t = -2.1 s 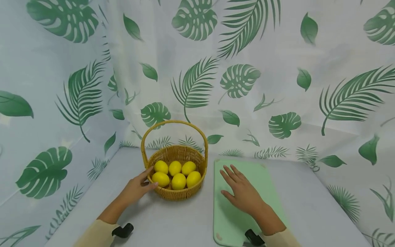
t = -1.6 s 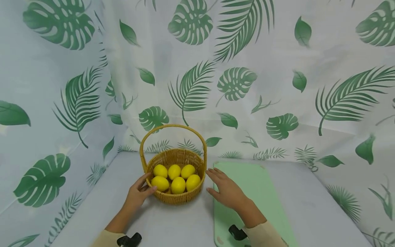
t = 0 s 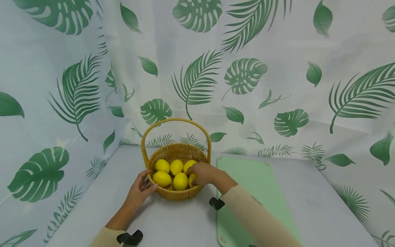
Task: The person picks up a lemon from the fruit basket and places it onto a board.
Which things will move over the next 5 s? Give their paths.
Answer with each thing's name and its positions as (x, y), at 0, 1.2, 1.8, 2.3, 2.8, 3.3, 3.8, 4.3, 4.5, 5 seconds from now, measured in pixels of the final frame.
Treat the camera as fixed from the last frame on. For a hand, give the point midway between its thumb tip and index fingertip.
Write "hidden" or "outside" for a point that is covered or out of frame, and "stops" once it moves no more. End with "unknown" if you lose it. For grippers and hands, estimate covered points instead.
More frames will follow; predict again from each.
yellow lemon: (193, 180) (191, 181) (190, 181) (190, 181) (190, 177) (189, 174) (189, 173) (192, 174) (194, 172) (205, 169)
right hand: (196, 179) (198, 178) (196, 180) (195, 180) (195, 177) (194, 174) (193, 174) (197, 173) (198, 172) (208, 170)

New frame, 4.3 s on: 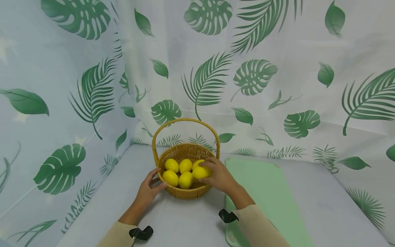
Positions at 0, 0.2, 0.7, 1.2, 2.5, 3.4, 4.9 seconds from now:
yellow lemon: (201, 173) (203, 172) (214, 169) (221, 167) (233, 162) (240, 164) (240, 166)
right hand: (205, 173) (207, 172) (217, 170) (225, 168) (236, 161) (244, 163) (244, 165)

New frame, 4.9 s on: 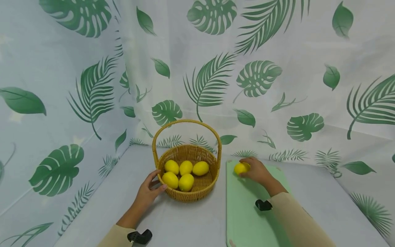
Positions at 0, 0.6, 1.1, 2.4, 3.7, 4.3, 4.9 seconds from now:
right hand: (246, 168) (245, 168) (246, 168) (252, 170) (240, 177) (234, 176) (223, 175)

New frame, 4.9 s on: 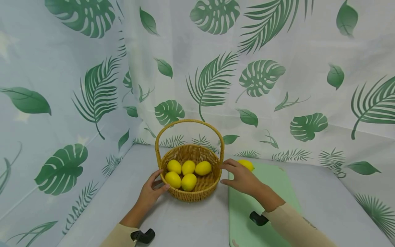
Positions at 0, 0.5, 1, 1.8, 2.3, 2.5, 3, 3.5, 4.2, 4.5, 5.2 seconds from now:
right hand: (225, 175) (216, 173) (206, 171) (197, 175) (192, 176) (191, 177) (191, 180) (191, 183) (194, 182) stops

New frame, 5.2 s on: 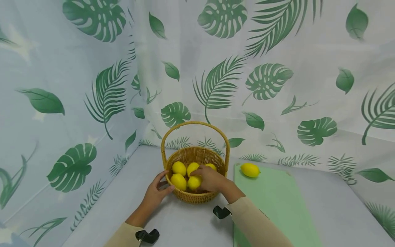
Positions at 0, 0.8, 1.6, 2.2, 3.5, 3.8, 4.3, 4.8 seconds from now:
yellow lemon: (194, 183) (199, 178) (201, 178) (205, 177) (216, 177) (217, 178) (224, 178) (231, 177)
right hand: (199, 182) (203, 179) (206, 179) (209, 177) (219, 177) (221, 178) (227, 178) (233, 177)

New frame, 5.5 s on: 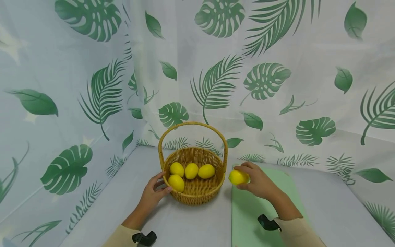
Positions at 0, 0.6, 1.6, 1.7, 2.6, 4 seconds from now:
yellow lemon: (239, 178) (250, 176) (269, 175) (270, 175) (276, 175) (275, 174)
right hand: (241, 177) (254, 176) (271, 174) (272, 174) (279, 175) (280, 174)

